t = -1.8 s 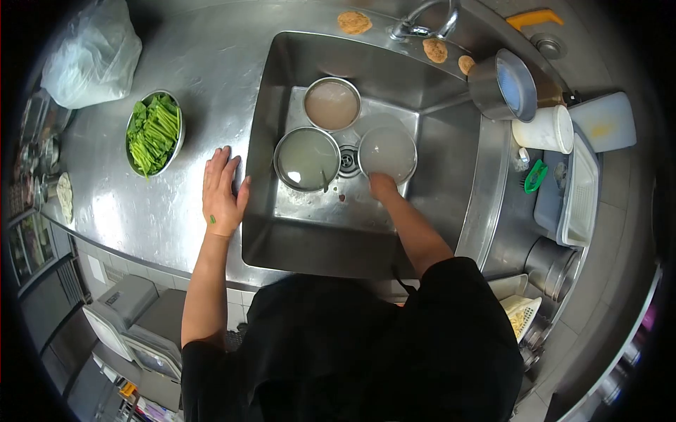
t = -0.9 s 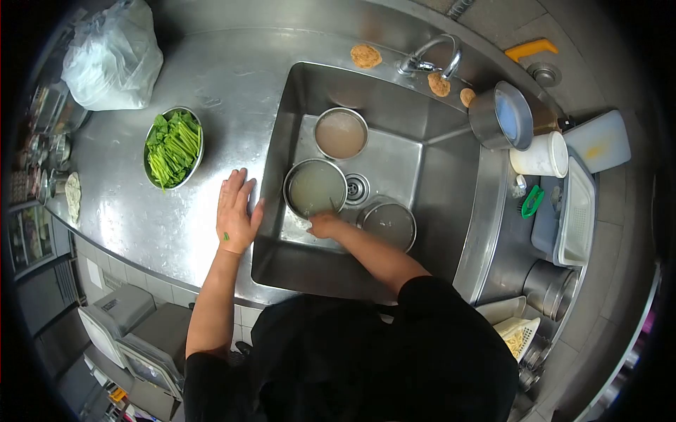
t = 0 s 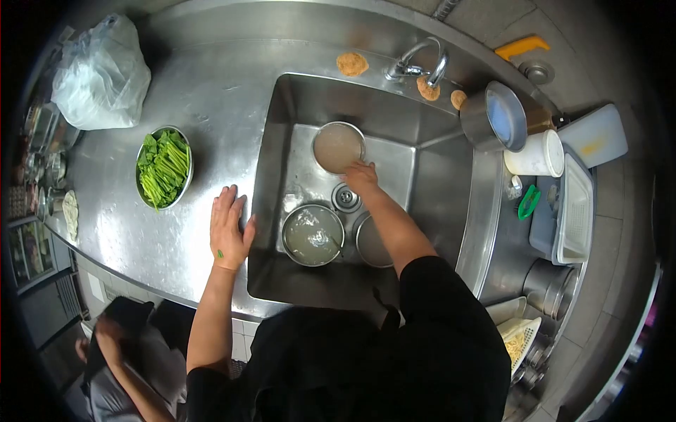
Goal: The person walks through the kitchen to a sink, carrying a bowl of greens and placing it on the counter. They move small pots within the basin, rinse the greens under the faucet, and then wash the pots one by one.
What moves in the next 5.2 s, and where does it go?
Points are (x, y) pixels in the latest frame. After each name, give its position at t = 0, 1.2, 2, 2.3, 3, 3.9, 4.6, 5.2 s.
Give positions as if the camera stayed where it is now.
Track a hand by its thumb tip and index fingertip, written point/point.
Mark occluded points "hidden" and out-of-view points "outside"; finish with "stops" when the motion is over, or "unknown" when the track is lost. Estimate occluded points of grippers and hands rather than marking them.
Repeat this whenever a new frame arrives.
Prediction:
tall steel pot: (339, 148) (390, 178) (388, 206) (360, 198) (343, 217) (349, 185) (332, 199) (340, 199)
blue sponge: (500, 118) (500, 118) (500, 118) (491, 106) hidden (318, 202) (335, 229) (348, 221)
left hand: (250, 217)/(244, 199) (253, 218)/(246, 199) (380, 175)/(361, 186) (344, 168)/(329, 184) (395, 177)/(360, 182) (317, 184)/(309, 181) (312, 186)/(311, 176) (322, 182)/(321, 174)
right hand: (344, 177)/(347, 168) (388, 183)/(390, 183) (420, 149)/(418, 146) (493, 119)/(505, 110) (366, 207)/(349, 192) (318, 209)/(317, 200) (339, 237)/(336, 227) (359, 221)/(354, 212)

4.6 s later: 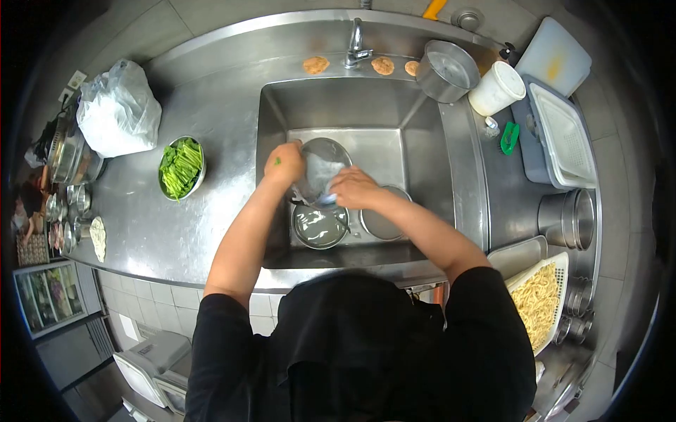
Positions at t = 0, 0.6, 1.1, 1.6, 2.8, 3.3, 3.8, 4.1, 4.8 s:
tall steel pot: (321, 170) (327, 167) (349, 160) (334, 145) (335, 117) (340, 118) (345, 117) (348, 117) (340, 108)
blue sponge: (328, 194) (338, 183) (323, 181) (440, 68) (449, 72) stops
left hand: (299, 156)/(298, 150) (305, 150)/(304, 145) (318, 150)/(316, 141) (305, 140)/(300, 138) (309, 107)/(303, 104) (328, 92)/(323, 89) (331, 100)/(327, 94) (336, 96)/(331, 90) (307, 115)/(299, 120)
right hand: (333, 198)/(329, 192) (346, 180)/(341, 174) (331, 177)/(325, 169) (444, 75)/(447, 63) (342, 89)/(351, 92) (338, 84)/(341, 82) (351, 86)/(349, 84) (352, 89)/(351, 87) (369, 100)/(374, 101)

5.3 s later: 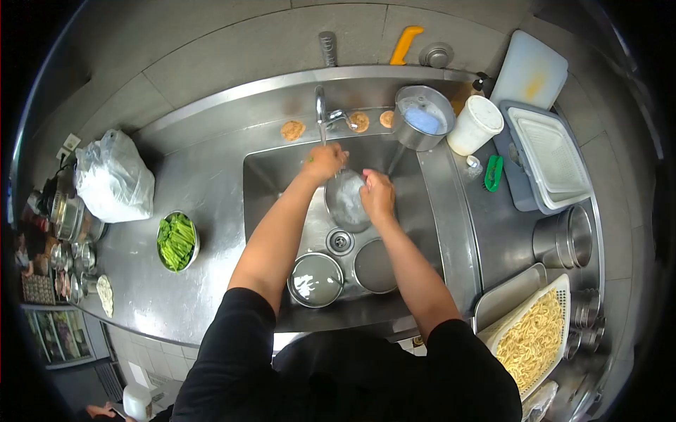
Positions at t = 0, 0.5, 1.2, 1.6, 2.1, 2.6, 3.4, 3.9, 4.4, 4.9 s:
tall steel pot: (350, 198) (332, 192) (315, 197) (326, 201) (338, 186) (325, 191) (330, 209) stops
steel mixing bowl: (177, 242) (177, 242) (177, 242) (177, 242) (177, 242) (177, 242) (178, 241) (208, 233) (295, 198) (316, 196)
chopped leafy greens: (175, 242) (175, 242) (175, 242) (175, 242) (175, 242) (175, 242) (176, 241) (203, 234) (281, 196) (313, 199)
left hand: (348, 152)/(338, 158) (304, 167)/(292, 170) (281, 179)/(280, 192) (252, 198)/(254, 208) (218, 276)/(228, 282) (203, 303)/(213, 307) (158, 262)/(167, 265) (187, 256)/(191, 256) (269, 198)/(269, 204) (310, 190)/(307, 190)
right hand: (365, 187)/(365, 174) (342, 168)/(342, 164) (312, 189)/(321, 191) (301, 165)/(312, 165) (329, 187)/(335, 183) (301, 161)/(311, 160) (326, 227)/(328, 224) (293, 207)/(294, 199) (278, 207)/(273, 184) (305, 201)/(307, 186)

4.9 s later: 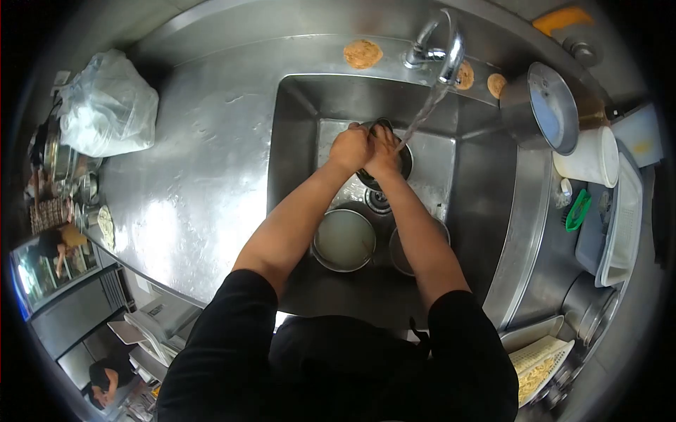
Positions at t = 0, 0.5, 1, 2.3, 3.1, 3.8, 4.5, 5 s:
steel mixing bowl: (372, 146) (377, 145) (351, 135) (215, 135) (209, 157) stops
chopped leafy greens: (371, 161) (398, 162) (380, 165) (380, 165) (372, 160) (370, 159) (372, 160) (369, 165)
left hand: (367, 140)/(363, 137) (382, 138)/(383, 135) (328, 128)/(327, 123) (197, 165)/(196, 172) (187, 190)/(178, 189) stops
right hand: (356, 149)/(363, 130) (358, 150)/(368, 128) (382, 149)/(383, 142) (419, 171)/(425, 170) (387, 154)/(392, 151) (377, 161)/(376, 140) (376, 173)/(373, 148) (359, 159)/(378, 147)

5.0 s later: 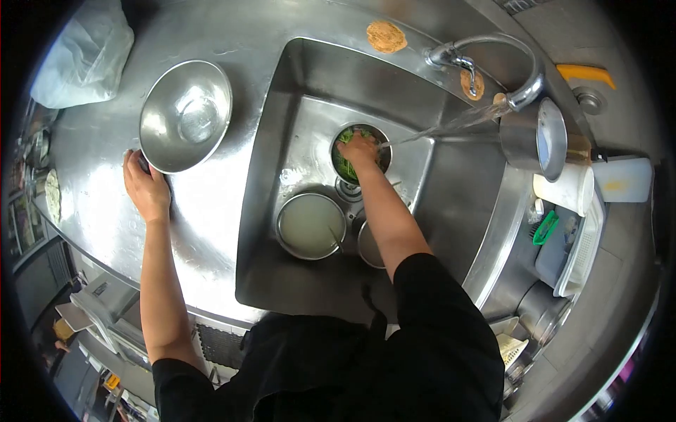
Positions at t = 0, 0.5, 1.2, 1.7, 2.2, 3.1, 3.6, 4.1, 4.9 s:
steel mixing bowl: (185, 116) (185, 116) (185, 116) (185, 116) (185, 116) (185, 116) (185, 116) (185, 116) (319, 190)
right hand: (341, 143)/(361, 134) (349, 146)/(353, 130) (350, 173)/(359, 146) (347, 168)/(360, 136) (349, 163)/(353, 138) (353, 172)/(359, 135) (343, 166)/(349, 144) (354, 159)/(358, 139) (367, 156)/(376, 129)

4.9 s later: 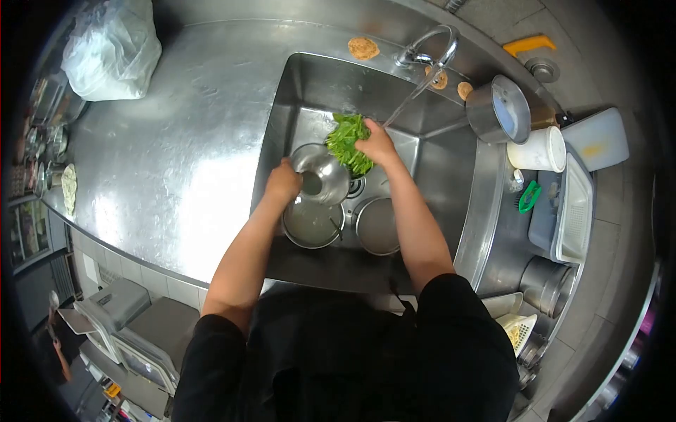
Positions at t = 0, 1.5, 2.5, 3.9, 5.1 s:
steel mixing bowl: (318, 176) (307, 184) (306, 187) (311, 177) (309, 213)
chopped leafy greens: (350, 143) (309, 184) (307, 186) (325, 166) (308, 211)
left hand: (294, 175)/(287, 167) (282, 194)/(280, 184) (283, 197)/(280, 186) (288, 184)/(284, 174) (274, 215)/(276, 199)
right hand: (356, 143)/(362, 122) (335, 161)/(344, 141) (337, 164)/(328, 141) (340, 149)/(337, 144) (342, 137)/(340, 134)

